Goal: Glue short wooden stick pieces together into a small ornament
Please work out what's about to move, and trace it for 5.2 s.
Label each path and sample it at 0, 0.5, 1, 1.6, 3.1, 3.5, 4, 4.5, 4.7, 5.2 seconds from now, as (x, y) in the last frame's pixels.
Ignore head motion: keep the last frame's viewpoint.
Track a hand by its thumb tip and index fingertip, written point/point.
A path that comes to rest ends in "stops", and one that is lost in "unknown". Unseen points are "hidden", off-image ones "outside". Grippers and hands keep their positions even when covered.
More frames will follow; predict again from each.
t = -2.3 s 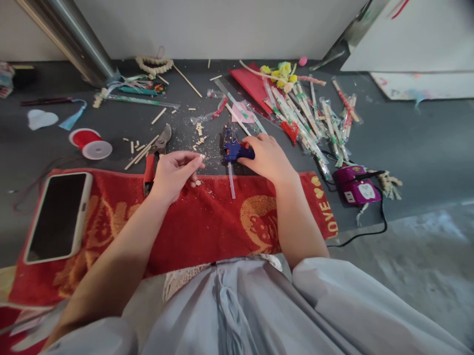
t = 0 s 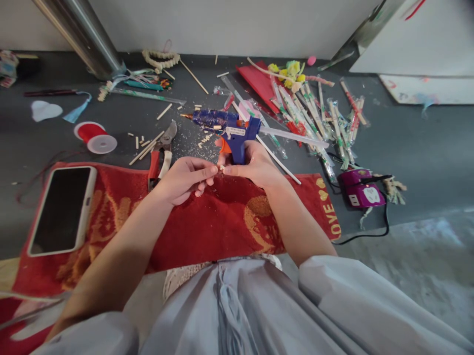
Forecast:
blue hot glue gun: (233, 129) (238, 124) (244, 124) (239, 131) (244, 127) (251, 120) (234, 150) (233, 161) stops
small ornament of glued wooden pieces: (221, 169) (214, 162) (189, 142) (187, 140) (189, 140) (187, 138) stops
left hand: (224, 171)/(216, 175) (219, 163)/(211, 167) (192, 141)/(186, 146) (193, 142)/(184, 143) (194, 141)/(185, 143) (191, 141)/(184, 141) (187, 141)/(182, 141) (183, 141)/(181, 140) stops
right hand: (223, 173)/(214, 146) (224, 153)/(222, 141) (245, 139)/(237, 156) (239, 146)/(238, 159) (244, 144)/(240, 159) (250, 135)/(243, 142) (252, 161)/(244, 146) (214, 143)/(213, 146) (206, 140)/(206, 143) (205, 140)/(204, 143)

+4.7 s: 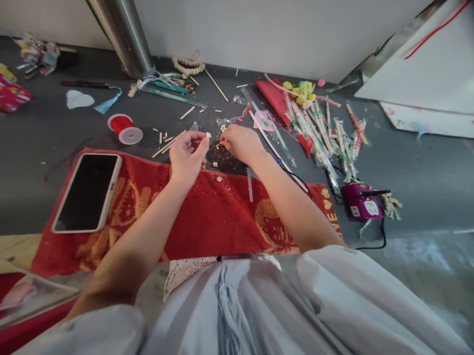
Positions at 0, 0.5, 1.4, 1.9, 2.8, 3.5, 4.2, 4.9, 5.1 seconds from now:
small ornament of glued wooden pieces: (208, 135) (209, 136) (228, 151) (230, 151) (233, 152) (237, 159) (239, 161) stops
short wooden stick piece: hidden (218, 147) (244, 151) (242, 154) (243, 156) (242, 157) (241, 160) hidden hidden
left hand: (208, 139)/(206, 138) (208, 140)/(207, 139) (231, 155)/(224, 154) (235, 152)/(226, 153) (237, 154)/(229, 155) (243, 160)/(233, 161) (247, 165)/(235, 164) (243, 164)/(232, 167) (243, 165)/(232, 167)
right hand: (225, 141)/(223, 144) (224, 141)/(221, 144) (243, 151)/(241, 147) (241, 156)/(243, 149) (242, 160)/(246, 147) (242, 157)/(247, 151) (244, 158)/(243, 160) (241, 159)/(239, 164) (239, 160)/(238, 164)

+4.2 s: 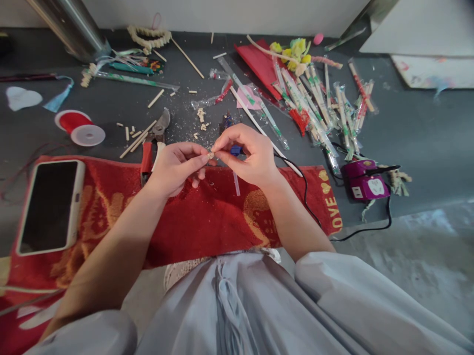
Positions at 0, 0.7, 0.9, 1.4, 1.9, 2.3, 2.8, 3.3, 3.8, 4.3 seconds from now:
left hand: (219, 160)/(208, 159) (216, 158)/(207, 161) (216, 159)/(207, 162) (206, 157)/(204, 152) (207, 156)/(208, 155) (209, 158)/(208, 156) (205, 161)/(213, 156) (206, 161)/(212, 156) (206, 160)/(210, 156) (207, 155)/(210, 155)
right hand: (217, 151)/(216, 153) (213, 152)/(214, 158) (213, 153)/(213, 158) (209, 154)/(211, 152) (210, 153)/(211, 153) (212, 152)/(212, 155) (211, 155)/(210, 154) (212, 157)/(210, 157) (210, 157)/(212, 156) (211, 153)/(211, 151)

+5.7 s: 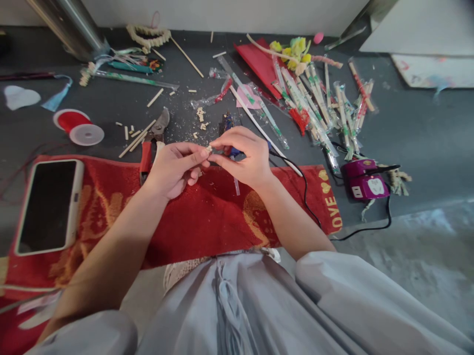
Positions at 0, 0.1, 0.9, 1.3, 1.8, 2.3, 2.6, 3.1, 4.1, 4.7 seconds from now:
small ornament of glued wooden pieces: (210, 149) (210, 150) (210, 153) (208, 155) (203, 149) (180, 132) (199, 146) (209, 152) (199, 147) (196, 144)
left hand: (213, 151)/(206, 157) (214, 154)/(208, 158) (212, 155)/(207, 159) (210, 158)/(207, 160) (205, 149)/(201, 151) (186, 132)/(176, 138) (202, 148)/(197, 150) (213, 154)/(205, 155) (199, 149)/(197, 152) (197, 145)/(192, 148)
right hand: (208, 156)/(210, 148) (207, 157)/(209, 149) (209, 158)/(210, 155) (207, 161)/(206, 149) (216, 149)/(216, 156) (209, 163)/(207, 164) (210, 153)/(210, 145) (210, 156)/(207, 151) (240, 138)/(239, 132) (244, 147)/(242, 134)

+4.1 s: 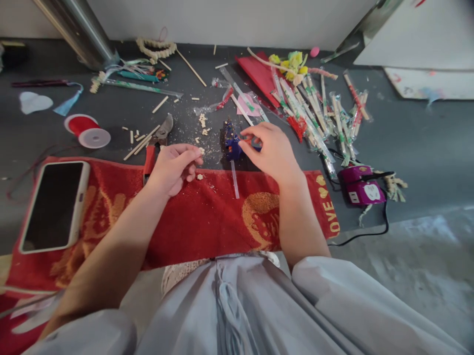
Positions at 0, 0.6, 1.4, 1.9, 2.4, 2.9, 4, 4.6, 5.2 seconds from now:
blue hot glue gun: (233, 146) (234, 143) (246, 114) (237, 123) (232, 126) (233, 126) (235, 124) (245, 129) (242, 142)
small ornament of glued wooden pieces: (201, 151) (198, 148) (193, 144) (181, 136) (182, 135) (182, 135) (181, 135) (181, 134) (184, 137)
left hand: (201, 153)/(199, 156) (199, 149)/(195, 153) (193, 147)/(190, 150) (183, 136)/(179, 145) (184, 133)/(180, 146) (184, 134)/(180, 146) (183, 131)/(180, 144) (183, 134)/(181, 141) (187, 136)/(185, 142)
right hand: (241, 143)/(240, 138) (244, 152)/(242, 140) (241, 128)/(238, 139) (238, 139)/(232, 157) (234, 143)/(232, 161) (234, 143)/(237, 164) (236, 141)/(238, 161) (245, 143)/(246, 129) (243, 153)/(236, 149)

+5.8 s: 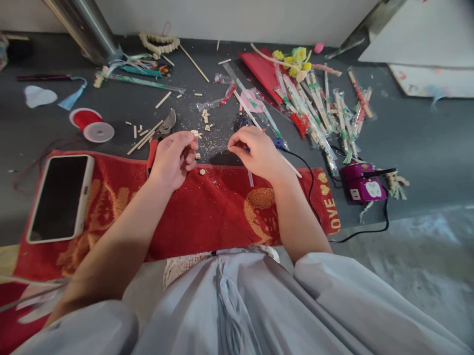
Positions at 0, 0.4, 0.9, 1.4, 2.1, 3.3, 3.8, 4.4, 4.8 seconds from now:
small ornament of glued wooden pieces: (195, 133) (203, 140) (214, 149) (219, 155) (197, 134) (209, 144) (207, 142) (213, 147) (213, 148)
left hand: (197, 133)/(193, 140) (204, 139)/(201, 144) (215, 150)/(211, 151) (224, 157)/(216, 156) (199, 135)/(195, 137) (213, 144)/(205, 147) (211, 141)/(204, 146) (213, 147)/(209, 153) (214, 148)/(211, 154)
right hand: (230, 147)/(228, 152) (221, 145)/(227, 145) (217, 147)/(233, 140) (223, 151)/(229, 144) (225, 143)/(235, 139) (223, 145)/(227, 136) (223, 145)/(221, 145) (218, 150)/(217, 151) (217, 150)/(217, 151)

